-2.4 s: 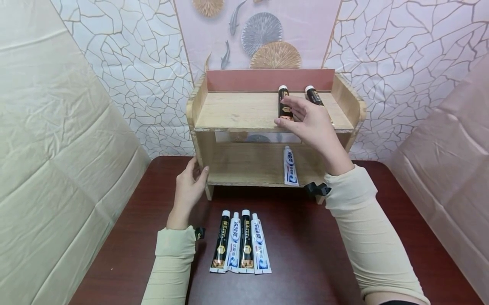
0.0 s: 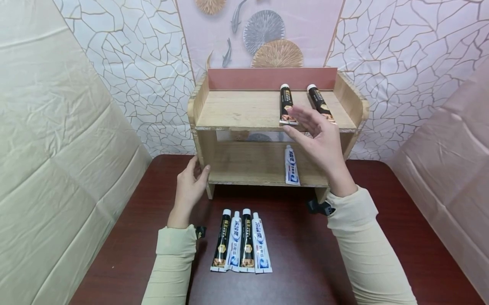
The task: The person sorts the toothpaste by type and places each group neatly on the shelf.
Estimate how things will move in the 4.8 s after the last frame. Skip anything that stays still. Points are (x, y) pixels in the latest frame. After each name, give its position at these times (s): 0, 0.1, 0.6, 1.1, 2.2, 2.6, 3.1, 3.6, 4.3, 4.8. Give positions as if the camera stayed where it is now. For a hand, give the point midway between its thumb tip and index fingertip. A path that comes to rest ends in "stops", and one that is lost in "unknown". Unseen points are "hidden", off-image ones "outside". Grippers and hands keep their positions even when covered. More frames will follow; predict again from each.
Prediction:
right hand: (294, 120) (293, 120) (294, 122) (296, 128) (295, 155) (293, 160) (292, 161) (293, 161) (288, 164) (282, 172)

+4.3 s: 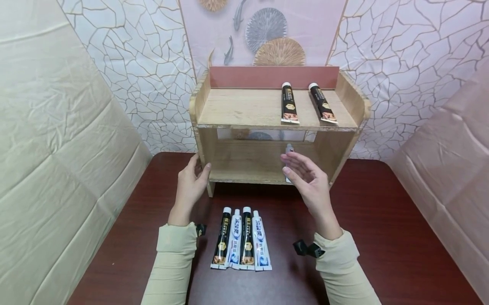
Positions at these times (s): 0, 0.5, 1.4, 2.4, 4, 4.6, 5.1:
right hand: (290, 162) (283, 171) (275, 190) (275, 194) (264, 213) (266, 226) (267, 230)

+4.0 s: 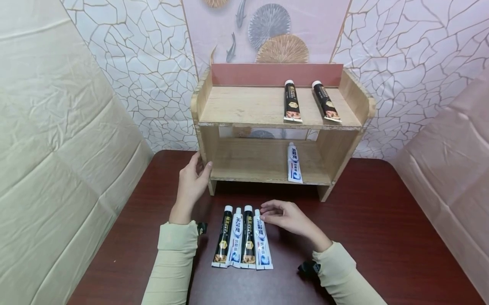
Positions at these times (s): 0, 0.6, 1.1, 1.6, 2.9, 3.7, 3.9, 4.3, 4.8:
white and blue toothpaste tube: (261, 241) (261, 241) (261, 241) (261, 240) (262, 241) (267, 236) (267, 235) (266, 230) (263, 225)
right hand: (266, 212) (268, 225) (268, 229) (268, 230) (267, 234) (270, 232) (270, 231) (269, 226) (268, 221)

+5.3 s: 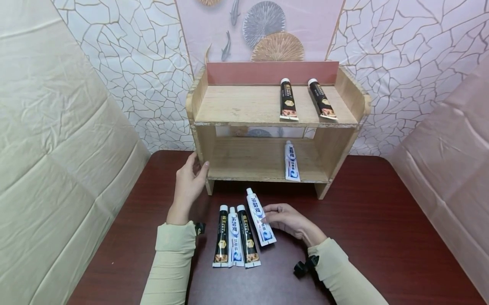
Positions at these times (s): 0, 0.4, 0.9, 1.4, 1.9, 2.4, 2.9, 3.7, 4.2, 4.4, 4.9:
white and blue toothpaste tube: (260, 219) (257, 216) (257, 214) (257, 211) (258, 206) (260, 194) (261, 188) (262, 175) (263, 170) (263, 168) (264, 161)
right hand: (266, 215) (263, 214) (263, 212) (264, 210) (265, 205) (267, 196) (269, 189) (270, 176) (270, 170) (271, 168) (271, 163)

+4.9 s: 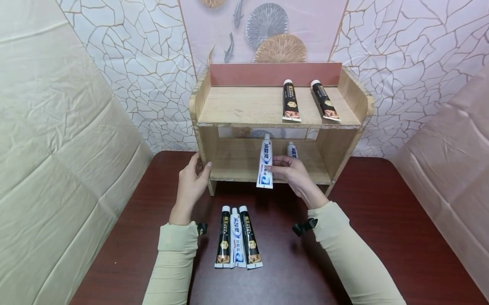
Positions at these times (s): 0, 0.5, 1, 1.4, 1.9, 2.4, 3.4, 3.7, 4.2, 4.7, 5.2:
right hand: (273, 164) (274, 161) (274, 160) (276, 156) (273, 157) (263, 160) (269, 165) (261, 170) (259, 173) (266, 168) (269, 167)

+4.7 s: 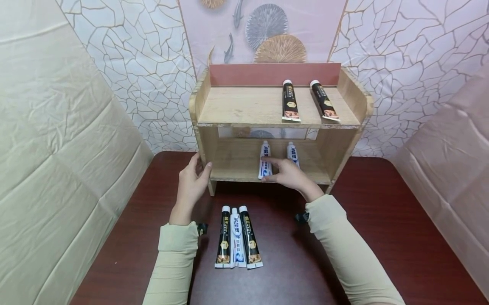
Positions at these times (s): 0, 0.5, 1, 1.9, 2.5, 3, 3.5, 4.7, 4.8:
right hand: (266, 168) (268, 167) (269, 167) (268, 166) (270, 166) (273, 170) (274, 174) (271, 182) (271, 183)

